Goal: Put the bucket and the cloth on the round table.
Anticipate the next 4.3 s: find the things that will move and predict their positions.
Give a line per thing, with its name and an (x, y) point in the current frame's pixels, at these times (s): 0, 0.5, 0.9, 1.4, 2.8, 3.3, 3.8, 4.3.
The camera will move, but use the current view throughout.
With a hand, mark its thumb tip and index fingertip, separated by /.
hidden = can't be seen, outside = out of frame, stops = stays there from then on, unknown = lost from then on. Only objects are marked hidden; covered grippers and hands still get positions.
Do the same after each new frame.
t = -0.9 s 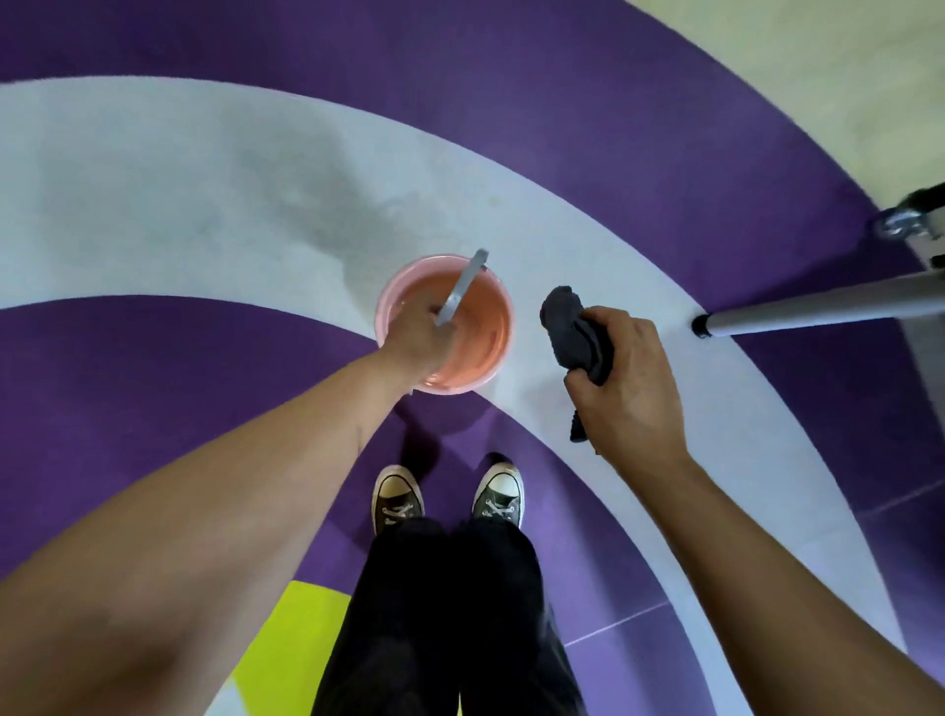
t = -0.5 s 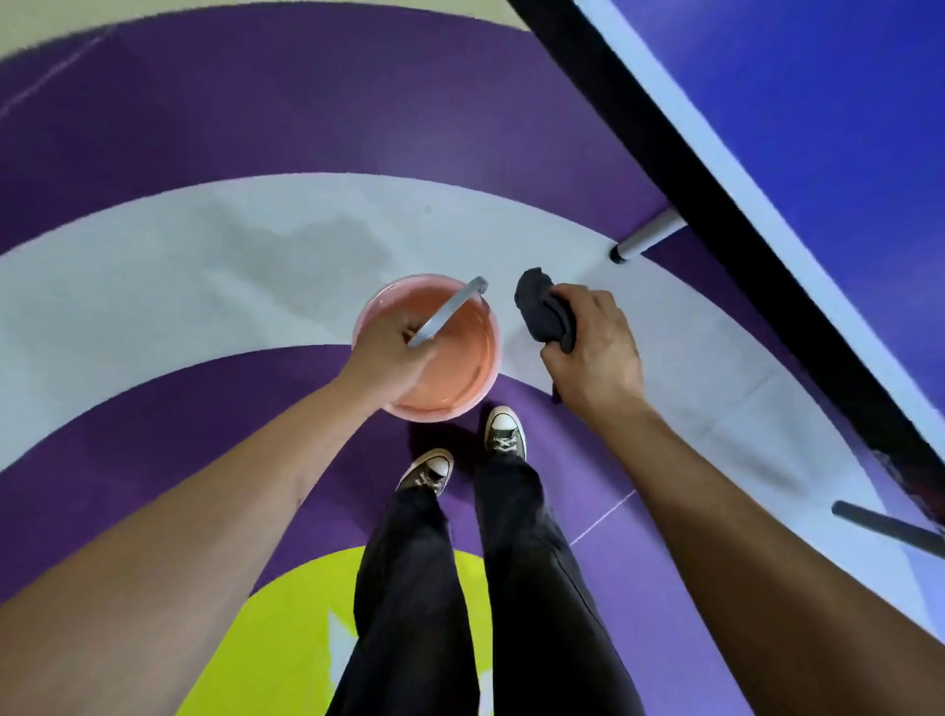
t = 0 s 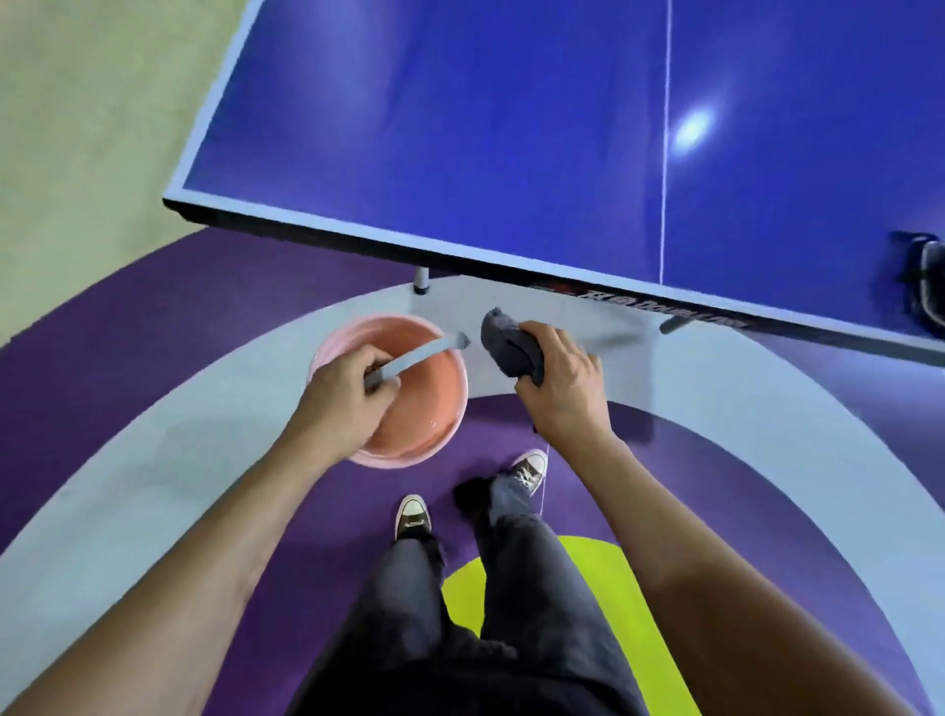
pink bucket with grey handle: (391, 391) (775, 501) outside outside outside outside outside outside
dark grey cloth: (512, 348) outside outside outside outside outside outside outside
left hand: (394, 374)/(397, 365) (790, 440)/(790, 444) outside outside outside outside outside outside
right hand: (528, 384)/(524, 332) outside outside outside outside outside outside outside

